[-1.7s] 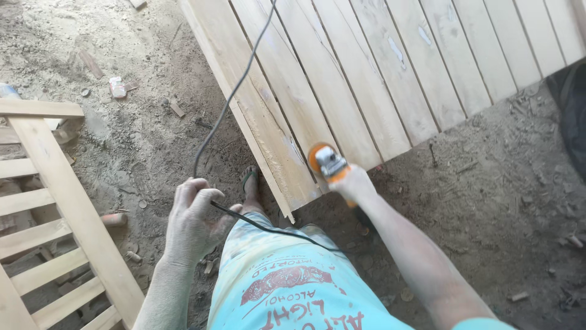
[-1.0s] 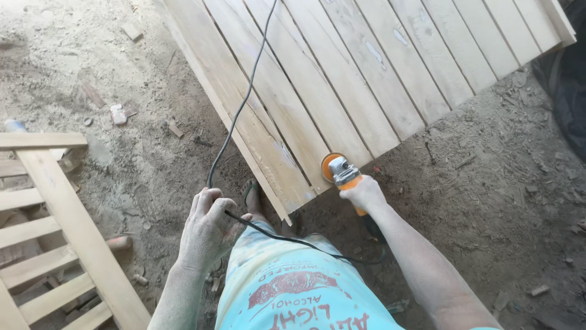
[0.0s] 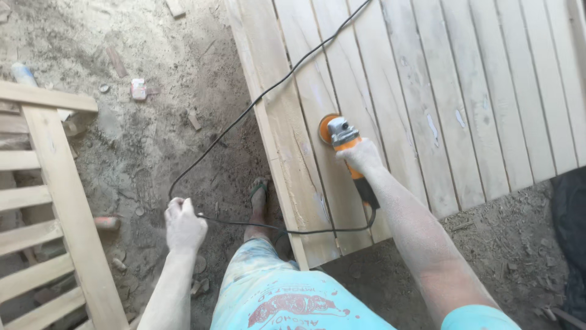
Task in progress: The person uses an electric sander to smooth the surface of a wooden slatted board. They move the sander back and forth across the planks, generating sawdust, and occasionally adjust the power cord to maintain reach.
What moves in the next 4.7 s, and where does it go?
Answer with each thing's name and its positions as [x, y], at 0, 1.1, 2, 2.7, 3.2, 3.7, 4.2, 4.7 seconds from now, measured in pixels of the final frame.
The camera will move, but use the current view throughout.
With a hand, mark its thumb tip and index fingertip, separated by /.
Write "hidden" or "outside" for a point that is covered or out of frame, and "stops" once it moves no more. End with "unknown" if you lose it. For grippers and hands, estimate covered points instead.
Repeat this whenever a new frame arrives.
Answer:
orange electric sander: [346, 143] [322, 145] [335, 132] [279, 203] [250, 125] [258, 154] [254, 181] [243, 133]
black power cord: [197, 161] outside stops
left hand: [197, 215]/[186, 198] [234, 188]/[231, 174] [211, 200]/[208, 190] [252, 241]/[269, 220] [233, 165]/[247, 130] [218, 189]/[254, 160] [216, 197]/[250, 182] [205, 161]/[235, 139]
right hand: [342, 157]/[344, 151] [320, 161]/[327, 156] [328, 146]/[341, 143] [272, 216]/[285, 213] [245, 137]/[256, 143] [248, 167]/[258, 173] [244, 189]/[249, 196] [229, 148]/[242, 156]

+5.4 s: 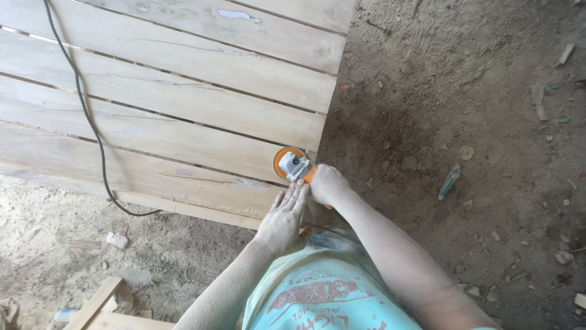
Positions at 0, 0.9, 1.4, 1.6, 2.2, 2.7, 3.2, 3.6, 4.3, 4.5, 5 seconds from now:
orange electric sander: [301, 171] [338, 163] [297, 161] [267, 152] [368, 175] [318, 147] [342, 150] [392, 113] [313, 85] [273, 69] [380, 99]
black power cord: [103, 165] [103, 165] [103, 165] [103, 165] [103, 165] [103, 165] [103, 165] [103, 165] [103, 165] [103, 165] [213, 215]
left hand: [305, 229]/[302, 185] [342, 223]/[340, 176] [299, 227]/[296, 182] [274, 213]/[264, 170] [310, 242]/[312, 226] [328, 289]/[324, 286] [338, 290]/[333, 285] [329, 268]/[323, 263] [336, 279]/[332, 275] [313, 265]/[307, 259] [270, 217]/[256, 205]
right hand: [307, 185]/[320, 179] [340, 172]/[345, 169] [310, 170]/[317, 167] [282, 163]/[290, 158] [366, 194]/[369, 182] [332, 154]/[330, 154] [353, 166]/[355, 150] [397, 133]/[403, 117] [321, 103]/[325, 90] [287, 88]/[292, 74] [393, 117]/[387, 123]

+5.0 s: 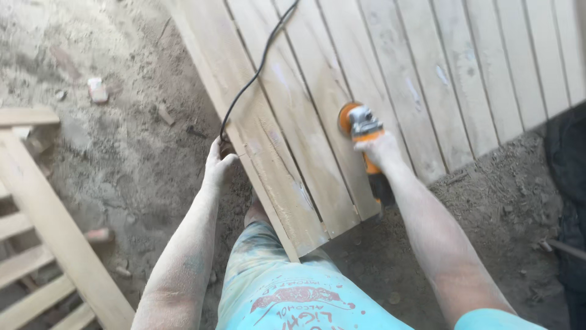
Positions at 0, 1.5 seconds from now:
orange electric sander: [366, 132] [358, 17]
left hand: [236, 156]/[224, 137] outside
right hand: [365, 150]/[358, 151] [355, 35]/[354, 30]

